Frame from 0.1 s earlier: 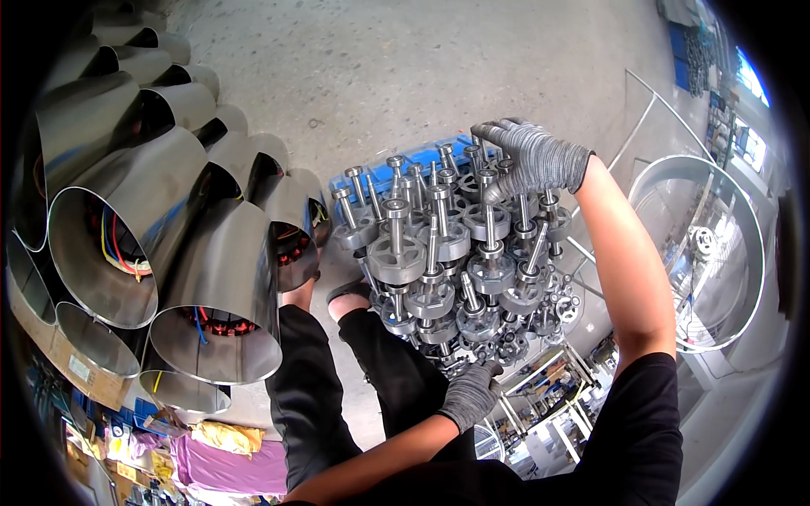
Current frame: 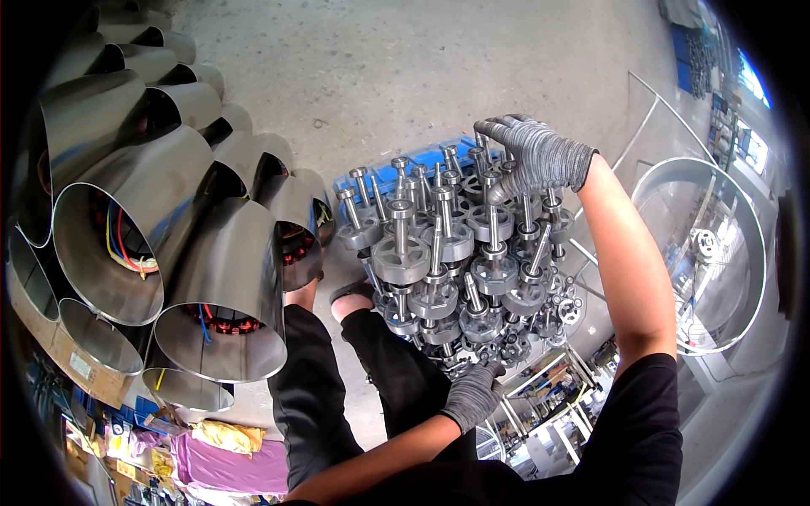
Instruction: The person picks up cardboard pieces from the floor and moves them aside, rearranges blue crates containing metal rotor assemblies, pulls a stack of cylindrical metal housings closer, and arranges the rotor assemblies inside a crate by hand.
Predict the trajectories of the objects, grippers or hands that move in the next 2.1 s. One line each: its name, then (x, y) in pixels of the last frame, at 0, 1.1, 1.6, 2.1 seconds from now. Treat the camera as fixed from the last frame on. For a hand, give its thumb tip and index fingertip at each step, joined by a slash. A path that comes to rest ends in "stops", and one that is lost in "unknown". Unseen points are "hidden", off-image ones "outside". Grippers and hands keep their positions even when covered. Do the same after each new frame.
left hand: (497, 379)/(500, 370) (495, 382)/(498, 371) (494, 385)/(496, 372) (472, 383)/(475, 372)
right hand: (494, 200)/(481, 123) (439, 218)/(423, 130) (393, 202)/(386, 126) (394, 179)/(368, 122)

